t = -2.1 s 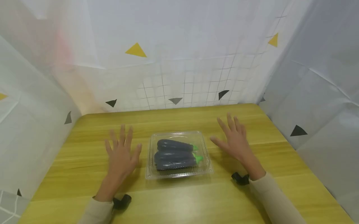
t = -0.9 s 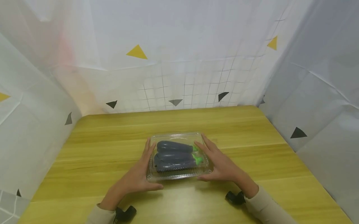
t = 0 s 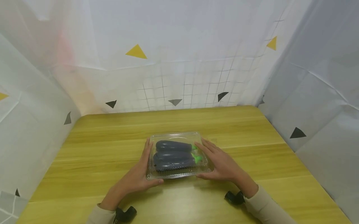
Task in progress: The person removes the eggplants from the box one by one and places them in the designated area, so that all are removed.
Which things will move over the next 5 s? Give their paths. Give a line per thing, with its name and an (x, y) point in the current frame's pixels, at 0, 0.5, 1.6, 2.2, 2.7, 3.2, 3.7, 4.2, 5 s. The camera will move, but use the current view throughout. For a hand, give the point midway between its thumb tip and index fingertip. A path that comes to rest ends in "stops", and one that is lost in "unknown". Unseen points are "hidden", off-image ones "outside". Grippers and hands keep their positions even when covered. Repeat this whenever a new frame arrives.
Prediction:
right hand: (200, 159) (200, 159) (201, 161) (204, 157) (202, 156) (203, 154) (204, 153) (203, 153) (205, 150)

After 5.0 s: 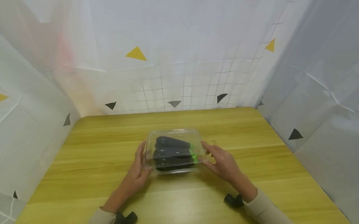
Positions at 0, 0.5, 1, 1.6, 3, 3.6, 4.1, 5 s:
right hand: (204, 152) (207, 144) (208, 138) (205, 133) (202, 128) stops

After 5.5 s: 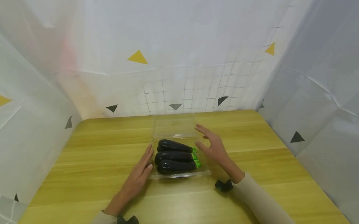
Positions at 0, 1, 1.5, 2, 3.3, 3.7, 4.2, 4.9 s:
dark purple eggplant: (178, 167) (178, 167) (178, 163) (181, 156) (197, 133) (202, 128) (207, 122) (210, 117)
right hand: (200, 135) (187, 167) (187, 164) (190, 157) (207, 134) (212, 128) (216, 121) (218, 116)

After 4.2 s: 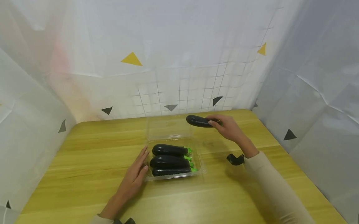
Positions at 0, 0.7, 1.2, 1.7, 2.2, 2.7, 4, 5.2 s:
right hand: (211, 121) (213, 116) (214, 115) (216, 115) (215, 115) (215, 115) (214, 119) (204, 117)

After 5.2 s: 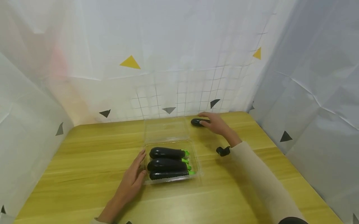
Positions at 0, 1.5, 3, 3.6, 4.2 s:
dark purple eggplant: (168, 153) (168, 153) (169, 152) (171, 146) (177, 139)
right hand: (202, 119) (180, 149) (178, 152) (180, 147) (186, 140)

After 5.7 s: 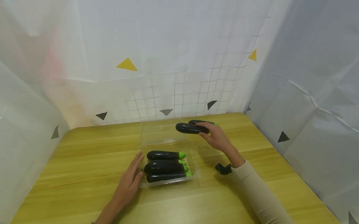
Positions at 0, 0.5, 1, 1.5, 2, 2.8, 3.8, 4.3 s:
dark purple eggplant: (194, 129) (198, 127) (202, 126) (204, 127) (203, 130) stops
right hand: (201, 130) (206, 128) (210, 128) (212, 127) (211, 130) (212, 131) (202, 131) (194, 134)

